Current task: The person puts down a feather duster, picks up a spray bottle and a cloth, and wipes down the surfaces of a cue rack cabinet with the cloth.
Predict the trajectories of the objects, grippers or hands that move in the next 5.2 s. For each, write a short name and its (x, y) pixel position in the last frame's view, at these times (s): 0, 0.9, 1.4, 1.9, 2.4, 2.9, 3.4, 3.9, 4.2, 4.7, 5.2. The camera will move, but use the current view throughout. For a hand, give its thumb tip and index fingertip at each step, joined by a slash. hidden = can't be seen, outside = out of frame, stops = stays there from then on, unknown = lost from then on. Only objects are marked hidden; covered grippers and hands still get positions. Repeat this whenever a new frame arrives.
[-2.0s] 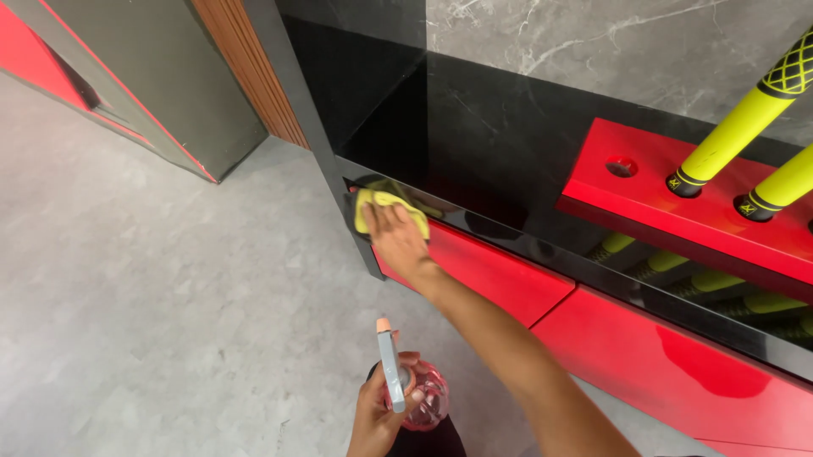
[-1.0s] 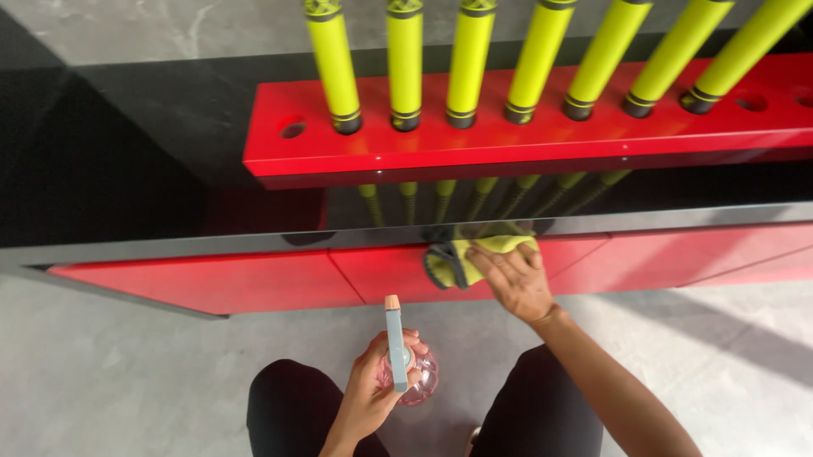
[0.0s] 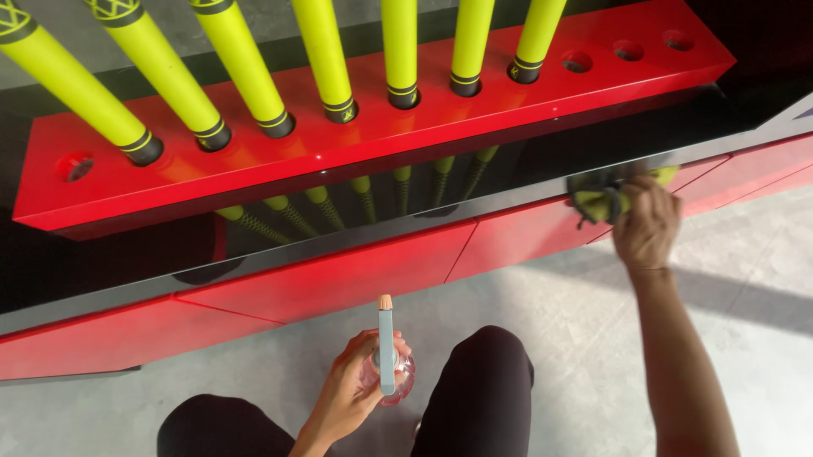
yellow and grey cloth: (619, 199) (447, 210) (389, 219) (341, 205) (202, 226) (312, 206) outside (214, 241) (427, 187) (675, 90) (458, 122)
pink spray bottle with grey head: (387, 366) (340, 381) (271, 374) (265, 387) (256, 393) (261, 402) (176, 452) (227, 420) (271, 399) (295, 397) (293, 403)
left hand: (402, 371)/(401, 350) (356, 386)/(352, 366) (287, 377)/(279, 352) (281, 392)/(274, 369) (276, 396)/(265, 370) (279, 409)/(269, 380) (195, 452)/(178, 426) (243, 416)/(232, 377) (291, 399)/(282, 367) (316, 403)/(306, 370) (311, 406)/(300, 377)
right hand: (631, 209)/(627, 188) (402, 253)/(427, 209) (366, 247)/(366, 234) (294, 227)/(307, 185) (179, 278)/(154, 221) (286, 252)/(270, 195) outside (200, 283)/(164, 227) (410, 210)/(399, 167) (654, 107)/(645, 108) (427, 135)/(435, 96)

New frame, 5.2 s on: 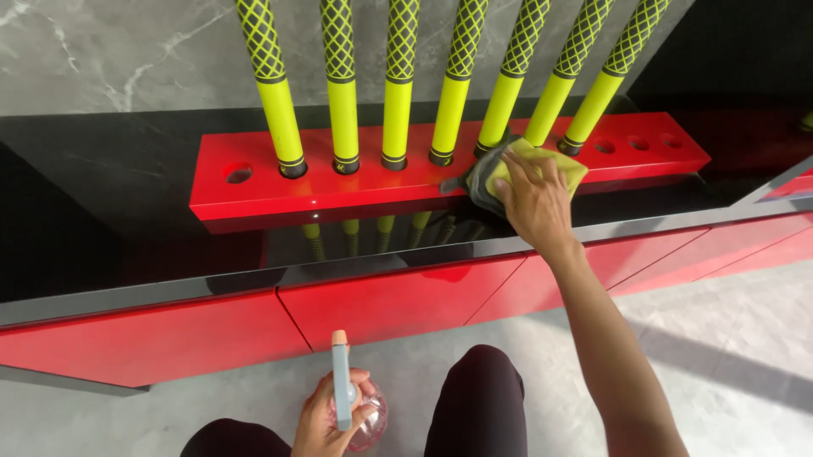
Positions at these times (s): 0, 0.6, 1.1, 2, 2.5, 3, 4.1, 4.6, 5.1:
yellow and grey cloth: (525, 175) (390, 201) (300, 205) (545, 205) (248, 234) (159, 255) (198, 253) outside outside
pink spray bottle with grey head: (354, 404) (339, 414) (307, 421) (342, 410) (282, 420) (275, 427) (239, 448) outside outside
left hand: (371, 408)/(362, 380) (359, 415)/(349, 388) (328, 425)/(317, 389) (363, 413)/(354, 387) (309, 420)/(294, 396) (302, 423)/(283, 396) (264, 448)/(249, 423) outside outside/(207, 446)
right hand: (499, 182)/(508, 154) (377, 219)/(372, 191) (292, 220)/(273, 191) (535, 219)/(536, 201) (234, 257)/(219, 227) (158, 289)/(127, 238) (197, 292)/(164, 243) outside outside

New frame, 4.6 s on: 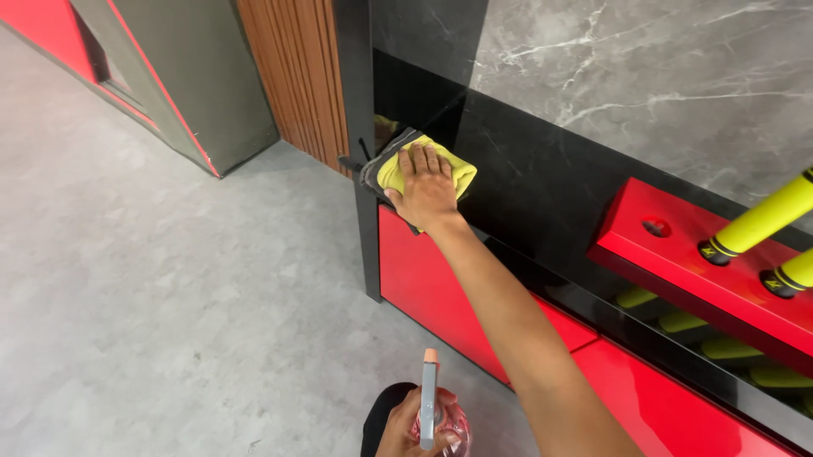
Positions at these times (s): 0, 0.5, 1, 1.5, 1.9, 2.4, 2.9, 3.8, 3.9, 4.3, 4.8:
yellow and grey cloth: (417, 174) (432, 185) (580, 221) (635, 177) (627, 175) (615, 184) (652, 233) (768, 168) outside outside (697, 253)
pink spray bottle with grey head: (438, 420) (466, 421) (544, 435) (554, 427) (536, 415) (536, 420) (552, 433) (543, 431) (543, 430) (564, 442) outside
left hand: (460, 437)/(449, 394) (484, 437)/(479, 399) outside/(559, 421) (575, 449)/(568, 412) (556, 434)/(549, 398) (556, 443)/(551, 409) (573, 455)/(568, 420) (565, 454)/(560, 418) (563, 455)/(561, 417) outside/(582, 432) outside/(609, 456)
right hand: (389, 190)/(407, 148) (417, 207)/(408, 171) (578, 241)/(557, 207) (601, 167)/(622, 138) (596, 171)/(619, 138) (587, 174)/(603, 148) (629, 248)/(642, 209) (720, 196)/(747, 145) (787, 156)/outside (788, 178)/outside (676, 274)/(695, 241)

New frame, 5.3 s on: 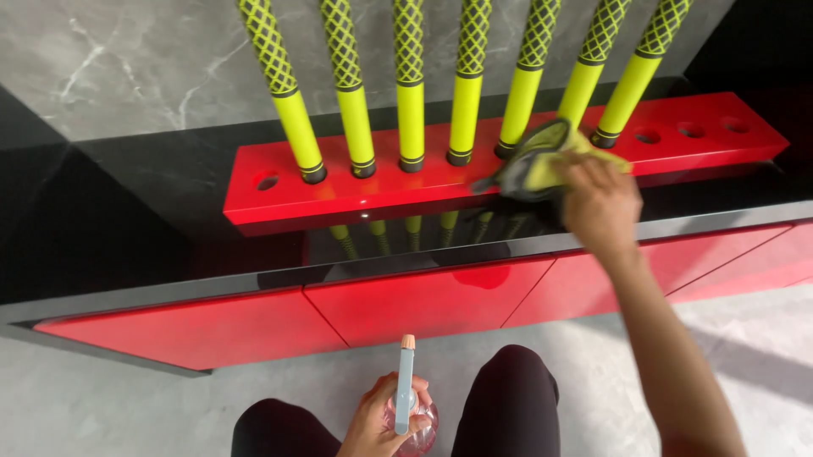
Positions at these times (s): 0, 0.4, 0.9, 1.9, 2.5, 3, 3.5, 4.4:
yellow and grey cloth: (556, 163) (672, 156) (419, 232) (361, 238) (536, 218) (315, 240) (240, 242) (525, 219)
pink spray bottle with grey head: (409, 410) (427, 413) (400, 421) (384, 415) (399, 415) (347, 420) (338, 417) (373, 413)
left hand: (430, 418)/(421, 394) (447, 419)/(438, 398) (418, 430)/(412, 403) (406, 421)/(396, 400) (421, 427)/(409, 411) (371, 428)/(360, 404) (362, 423)/(348, 395) (394, 422)/(385, 399)
right hand: (578, 187)/(558, 167) (645, 172)/(678, 158) (405, 286)/(402, 225) (344, 290)/(316, 236) (520, 261)/(511, 207) (303, 283)/(289, 230) (235, 287)/(215, 232) (500, 256)/(498, 210)

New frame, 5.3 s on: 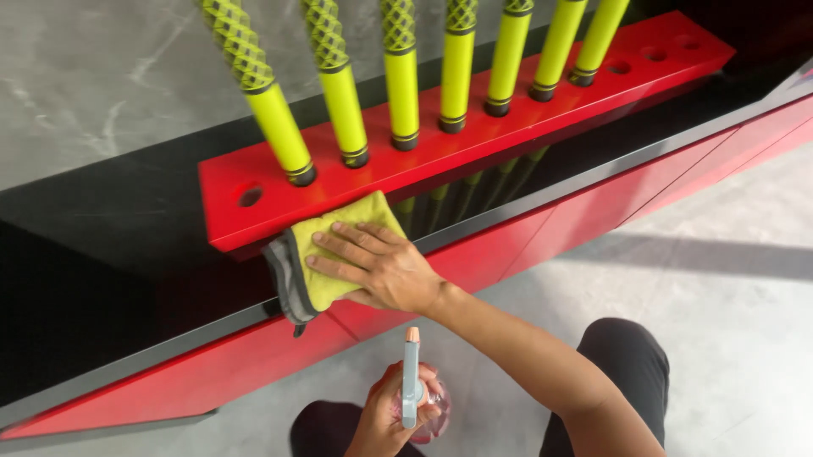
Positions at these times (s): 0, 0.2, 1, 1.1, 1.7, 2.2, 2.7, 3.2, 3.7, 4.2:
yellow and grey cloth: (335, 258) (463, 199) (653, 55) (618, 79) (588, 57) (598, 49) (645, 67) (582, 138) (556, 146) (603, 123)
pink spray bottle with grey head: (418, 399) (472, 364) (625, 288) (632, 296) (606, 315) (584, 310) (585, 305) (584, 302) (567, 297) (559, 300)
left hand: (443, 409)/(431, 379) (495, 373)/(481, 350) (647, 297)/(631, 280) (653, 299)/(635, 282) (630, 325)/(614, 299) (609, 319)/(591, 297) (610, 310)/(595, 292) (610, 307)/(594, 289) (593, 303)/(573, 282) (582, 307)/(566, 287)
right hand: (348, 295)/(313, 257) (466, 244)/(444, 193) (655, 95)/(673, 43) (600, 101)/(602, 51) (560, 62)/(550, 36) (560, 49)/(558, 19) (616, 74)/(617, 38) (554, 177)/(560, 130) (543, 188)/(542, 149) (579, 158)/(587, 125)

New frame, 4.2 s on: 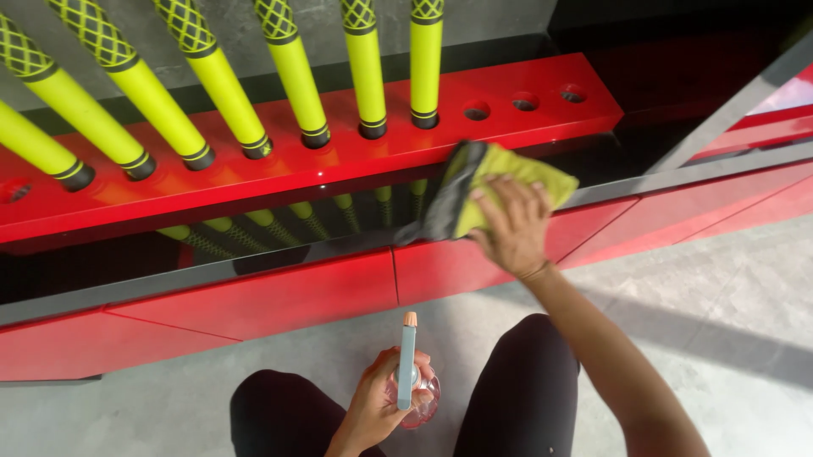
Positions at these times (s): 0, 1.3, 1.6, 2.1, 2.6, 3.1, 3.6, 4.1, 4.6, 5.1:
yellow and grey cloth: (495, 190) (602, 235) (494, 260) (428, 294) (531, 258) (651, 230) (802, 184) (724, 222) (673, 242) (494, 269)
pink spray bottle with grey head: (413, 383) (433, 365) (443, 366) (448, 385) (509, 375) (554, 382) (537, 367) (524, 369) (491, 377) (483, 374)
left hand: (434, 395)/(425, 368) (451, 379)/(447, 358) (460, 379)/(454, 354) (463, 401)/(455, 386) (522, 396)/(514, 380) (569, 403)/(563, 383) (550, 370)/(543, 366) (533, 375)/(530, 360) (502, 388)/(494, 356) (491, 379)/(480, 335)
right hand: (471, 223)/(475, 191) (594, 233)/(586, 227) (499, 283)/(480, 275) (448, 310)/(423, 299) (500, 279)/(514, 263) (610, 246)/(640, 232) (755, 192)/(794, 190) (718, 220)/(741, 219) (684, 234)/(682, 230) (494, 285)/(481, 271)

